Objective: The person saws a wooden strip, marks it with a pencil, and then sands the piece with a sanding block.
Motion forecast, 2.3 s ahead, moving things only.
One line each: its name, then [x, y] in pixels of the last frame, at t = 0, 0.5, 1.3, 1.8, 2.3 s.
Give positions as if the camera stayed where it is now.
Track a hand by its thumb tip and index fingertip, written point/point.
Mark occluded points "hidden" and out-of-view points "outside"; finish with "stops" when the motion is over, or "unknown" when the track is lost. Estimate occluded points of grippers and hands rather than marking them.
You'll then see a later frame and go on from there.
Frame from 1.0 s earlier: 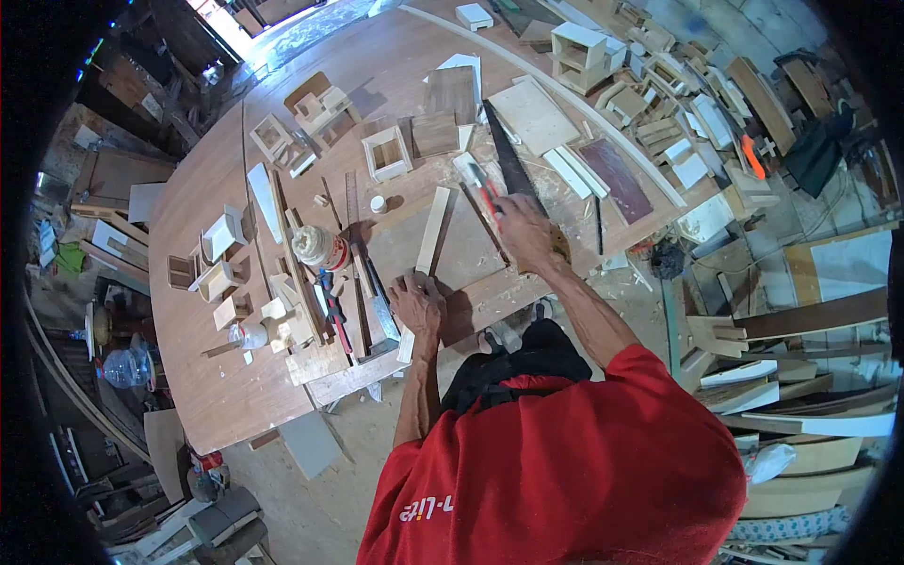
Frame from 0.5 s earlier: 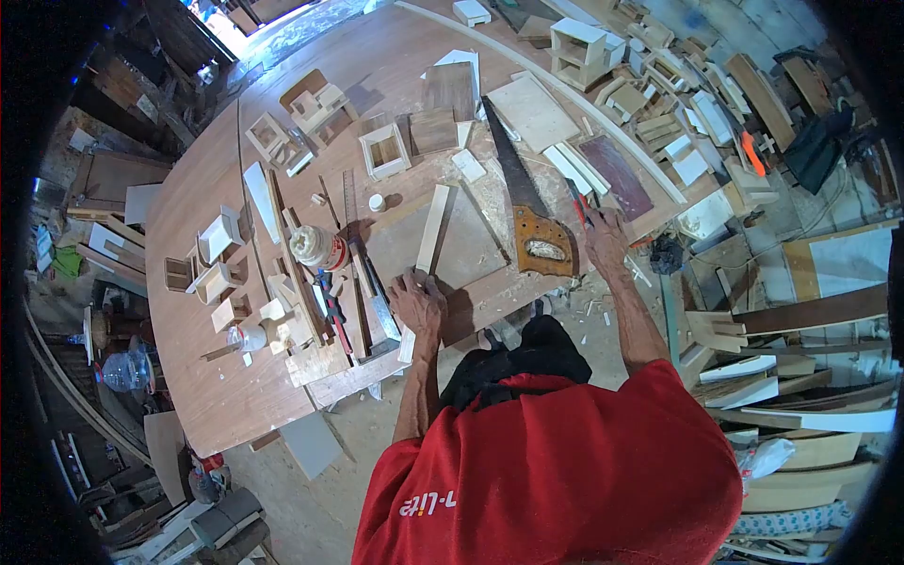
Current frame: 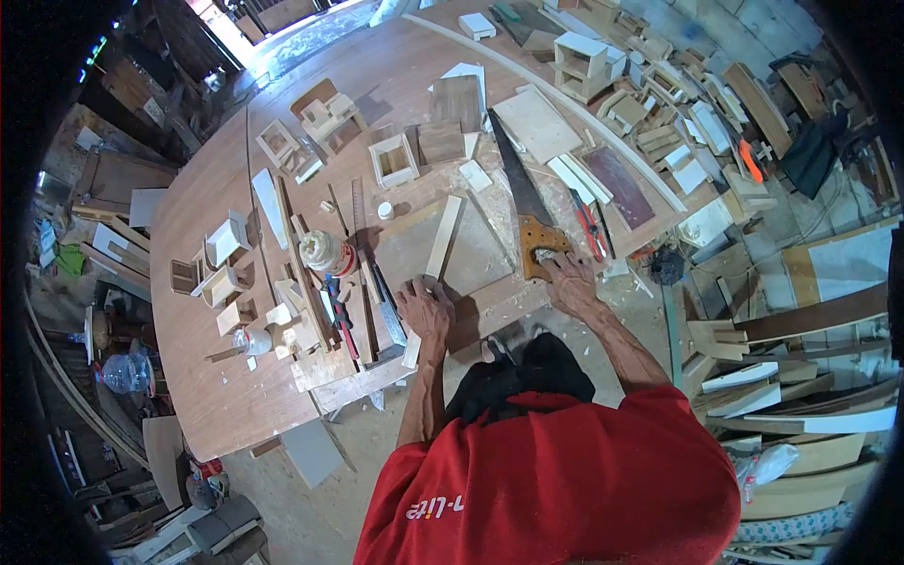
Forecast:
hand saw with wooden handle: [528, 205] [565, 232] [625, 337] [618, 335] [606, 347]
long pale wooden strip: [434, 273] [429, 273] [472, 258] [484, 269] [482, 251]
left hand: [437, 286]/[421, 275] [435, 285]/[423, 280] [475, 265]/[465, 253] [483, 280]/[478, 263] [480, 267]/[474, 249]
right hand: [550, 284]/[546, 263] [577, 282]/[581, 286] [640, 388]/[633, 402] [636, 385]/[630, 398] [630, 394]/[627, 402]

